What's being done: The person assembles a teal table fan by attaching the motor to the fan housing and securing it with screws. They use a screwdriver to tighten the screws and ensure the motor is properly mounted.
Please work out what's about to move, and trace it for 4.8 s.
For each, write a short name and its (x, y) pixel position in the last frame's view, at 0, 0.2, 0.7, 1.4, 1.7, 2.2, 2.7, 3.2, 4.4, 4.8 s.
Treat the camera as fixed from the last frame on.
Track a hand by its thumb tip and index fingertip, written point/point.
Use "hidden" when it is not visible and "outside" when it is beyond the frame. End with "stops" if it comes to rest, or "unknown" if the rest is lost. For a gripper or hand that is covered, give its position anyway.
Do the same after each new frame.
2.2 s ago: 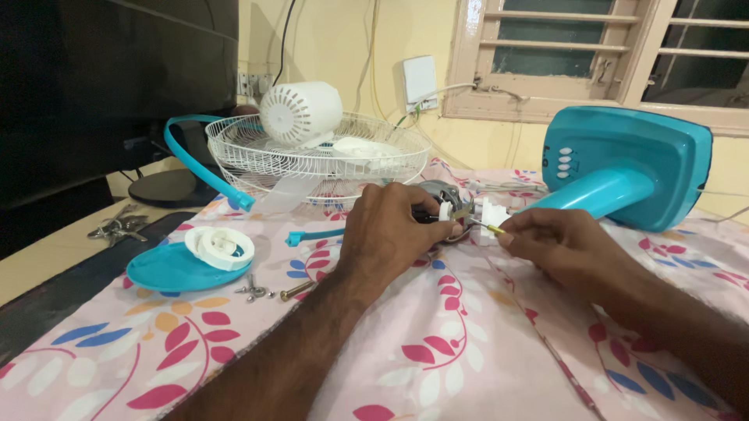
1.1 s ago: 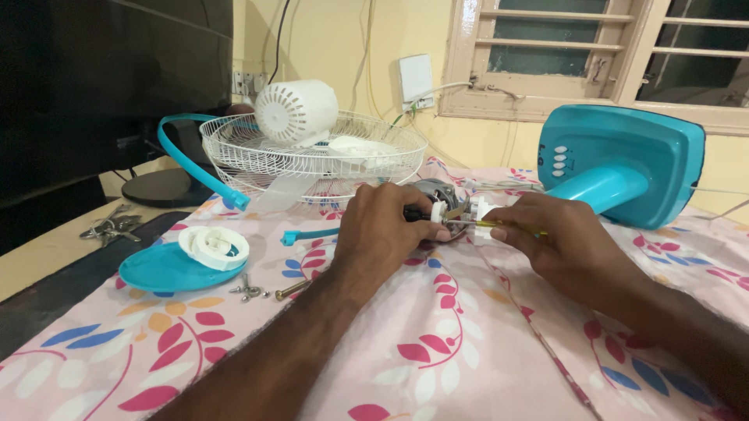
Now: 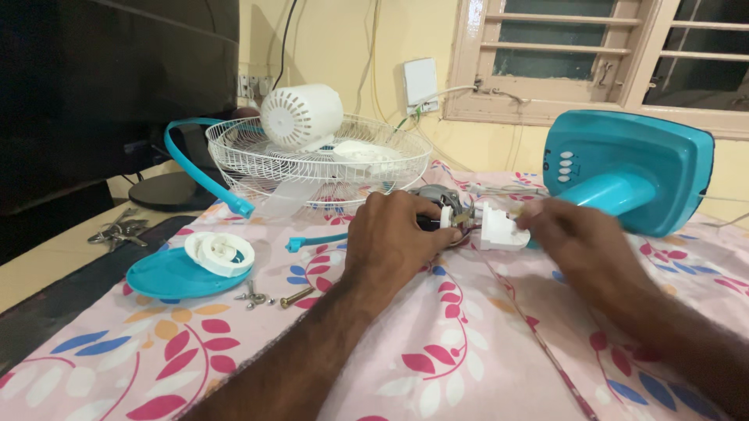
teal fan base with stand: (623, 180) (623, 180) (620, 178) (650, 174) (649, 174) (659, 175) (658, 170) (643, 171) (606, 168) (602, 164)
fan motor with white bracket: (440, 210) (439, 211) (443, 214) (439, 207) (437, 205) (441, 208) (448, 210) (445, 209) (432, 220) (428, 225)
small yellow screwdriver: (515, 216) (661, 183) (614, 231) (619, 232) (618, 229) (621, 231) (615, 232) hidden (603, 234) (597, 236)
left hand: (459, 239)/(441, 220) (457, 240)/(423, 211) (441, 258)/(429, 187) (448, 228)/(434, 184) (450, 229)/(431, 195) (461, 232)/(436, 200) (464, 239)/(442, 198) (462, 237)/(442, 200) (453, 199)/(405, 226) (448, 215)/(417, 233)
right hand: (529, 210)/(517, 221) (612, 185)/(617, 208) (585, 195)/(592, 216) (597, 195)/(594, 207) (598, 191)/(598, 209) (601, 187)/(601, 202) (589, 184)/(584, 203) (561, 212)/(554, 208) (571, 203)/(569, 207) (569, 208)/(578, 212)

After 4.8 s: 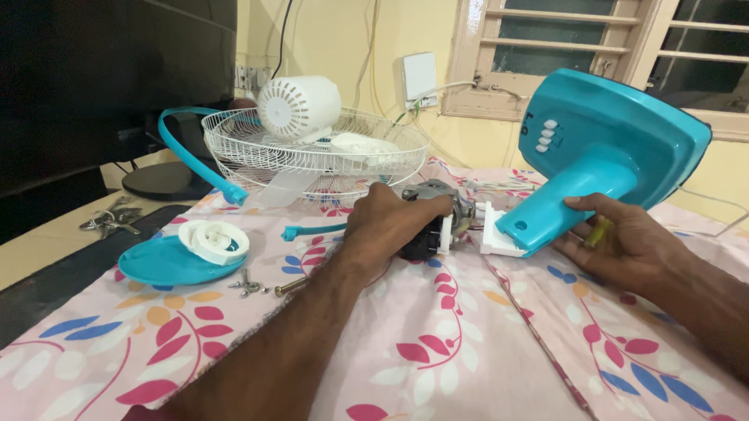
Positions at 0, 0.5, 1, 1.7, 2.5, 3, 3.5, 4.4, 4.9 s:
teal fan base with stand: (605, 160) (602, 176) (643, 177) (683, 195) (637, 168) (641, 148) (634, 163) (636, 128) (642, 117)
fan motor with white bracket: (428, 219) (433, 218) (432, 219) (426, 226) (399, 197) (396, 195) (398, 193) (404, 204) (410, 207)
small yellow screwdriver: (597, 234) (610, 239) (633, 238) (653, 271) (591, 217) (600, 200) (588, 205) (594, 195) (598, 189)
left hand: (448, 209)/(417, 227) (453, 221)/(466, 212) (455, 202)/(383, 206) (437, 224)/(412, 231) (416, 192)/(401, 193) (412, 188)/(408, 194) (419, 185)/(406, 196) (421, 184)/(419, 199) (435, 202)/(429, 212)
right hand: (569, 205)/(578, 210) (587, 196)/(587, 206) (613, 202)/(624, 213) (651, 191)/(654, 240) (577, 166)/(559, 202) (583, 157)/(574, 195) (575, 164)/(556, 188) (582, 150)/(581, 167) (590, 143)/(592, 166)

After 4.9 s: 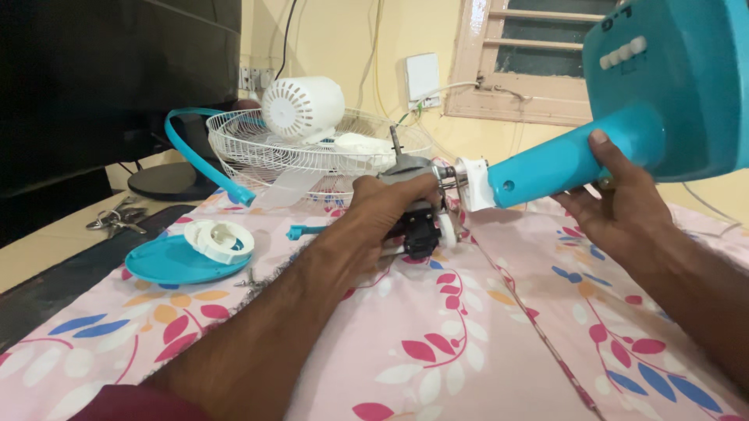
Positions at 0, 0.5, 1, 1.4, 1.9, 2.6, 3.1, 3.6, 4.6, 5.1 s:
teal fan base with stand: (650, 111) (638, 134) (660, 114) (643, 90) (625, 142) (612, 154) (617, 161) (626, 162) (639, 164) (664, 169)
fan motor with white bracket: (414, 202) (416, 203) (415, 198) (416, 204) (396, 192) (396, 205) (398, 203) (403, 205) (407, 199) (399, 200)
small yellow screwdriver: (604, 185) hidden hidden hidden hidden (537, 173) hidden hidden hidden hidden
left hand: (439, 196)/(433, 208) (440, 190)/(439, 198) (435, 182)/(432, 197) (436, 187)/(434, 200) (417, 174)/(413, 189) (419, 195)/(411, 201) (423, 183)/(414, 194) (430, 181)/(423, 195) (477, 250)/(462, 173) (463, 202)/(457, 178)
right hand: (596, 138)/(598, 162) (586, 149)/(581, 173) (600, 132)/(606, 156) (588, 126)/(607, 140) (564, 146)/(543, 184) (499, 179)/(502, 167) (490, 227)/(518, 199) (490, 224)/(521, 199) (494, 236)/(500, 192) (496, 227)/(511, 182)

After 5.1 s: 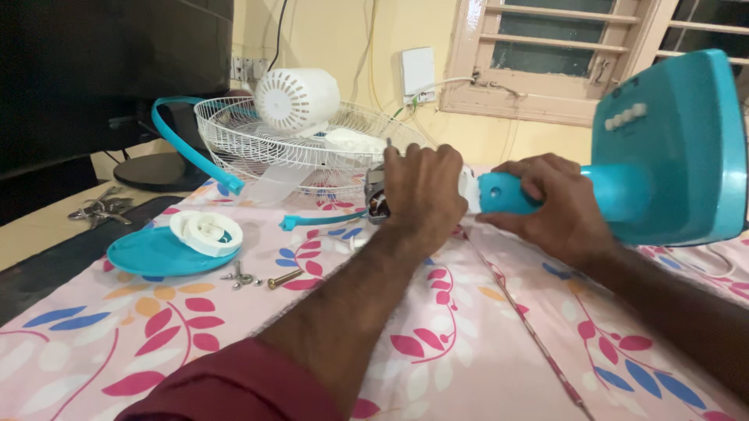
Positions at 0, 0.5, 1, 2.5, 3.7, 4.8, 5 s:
fan motor with white bracket: (390, 194) (384, 192) (382, 191) (385, 191) (381, 189) (421, 217) (410, 207)
left hand: (453, 197)/(447, 173) (445, 185)/(450, 157) (449, 187)/(451, 168) (450, 186)/(450, 170) (446, 178)/(444, 168) (463, 230)/(468, 192) (487, 247)/(473, 198)
right hand: (486, 222)/(501, 178) (486, 217)/(539, 194) (486, 218)/(505, 181) (470, 231)/(479, 184) (476, 227)/(508, 201) (497, 244)/(506, 190) (499, 241)/(502, 186)

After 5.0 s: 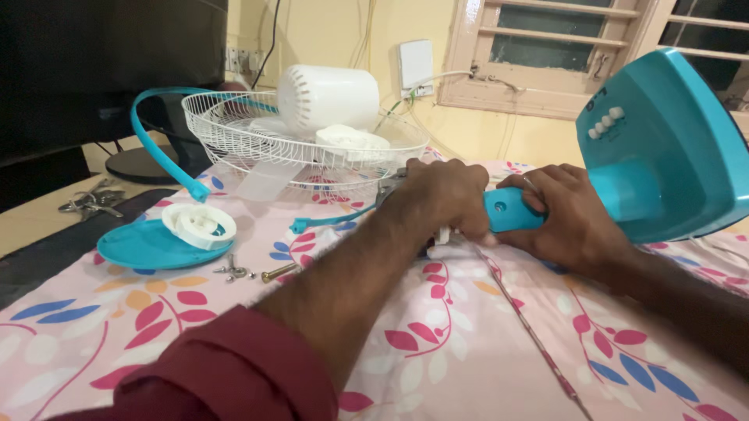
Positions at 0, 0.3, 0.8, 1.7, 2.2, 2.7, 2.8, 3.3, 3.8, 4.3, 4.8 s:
teal fan base with stand: (646, 164) (647, 166) (638, 168) (628, 168) (629, 165) (637, 166) (636, 165) (627, 167) (622, 171) (624, 170) (612, 159)
small yellow screwdriver: (531, 188) (533, 189) (529, 191) (526, 196) (536, 200) (532, 200) (533, 201) (524, 198) (531, 207) (547, 230) (594, 189)
long brass bolt: (279, 271) (279, 271) (279, 271) (279, 271) (279, 271) (279, 271) (279, 271) (279, 271) (279, 271) (272, 272) (502, 167)
left hand: (486, 245)/(472, 196) (472, 240)/(470, 189) (475, 239)/(471, 186) (479, 243)/(468, 194) (479, 242)/(469, 187) (475, 236)/(467, 188) (477, 235)/(468, 187) (482, 229)/(469, 188) (315, 237)/(305, 208) (288, 266)/(288, 243) (500, 141)/(491, 146)
right hand: (498, 240)/(502, 184) (499, 245)/(502, 190) (496, 246)/(501, 192) (494, 242)/(531, 218) (504, 244)/(534, 221) (503, 242)/(528, 216) (501, 240)/(532, 217) (492, 240)/(504, 215) (492, 241)/(534, 221) (504, 230)/(535, 217) (558, 165)/(575, 188)

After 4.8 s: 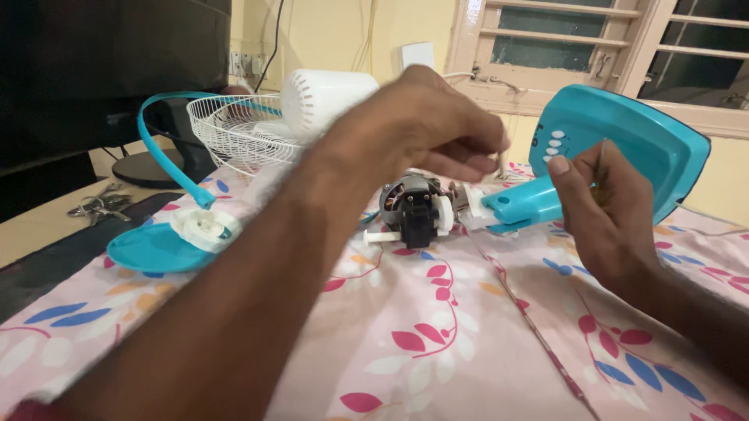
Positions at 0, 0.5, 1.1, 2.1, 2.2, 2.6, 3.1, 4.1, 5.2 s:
teal fan base with stand: (614, 158) (614, 158) (614, 158) (637, 159) (636, 159) (645, 159) (650, 157) (625, 148) (633, 155)
fan motor with white bracket: (415, 209) (415, 209) (417, 204) (399, 201) (399, 201) (401, 201) (402, 199) (397, 203) (397, 172)
small yellow screwdriver: (594, 185) (606, 179) (596, 184) (554, 197) (559, 196) (578, 189) (558, 172) (416, 128) (271, 205)
long brass bolt: (501, 164) (533, 168) (534, 170) (515, 166) (516, 168) (510, 200) (503, 198) (497, 200) hidden
left hand: (499, 138)/(490, 143) (522, 150)/(517, 153) (493, 242)/(465, 197) (505, 235)/(470, 193) (507, 234)/(470, 196) (503, 235)/(473, 198) (503, 232)/(476, 197) (498, 230)/(475, 191) (500, 211)/(469, 190)
right hand: (558, 161)/(575, 184) (537, 182)/(541, 166) (542, 186)/(549, 179) (507, 226)/(509, 180) (519, 202)/(509, 176) (527, 196)/(519, 201) (500, 202)/(512, 187) (437, 162)/(403, 153) (247, 269)/(240, 258)

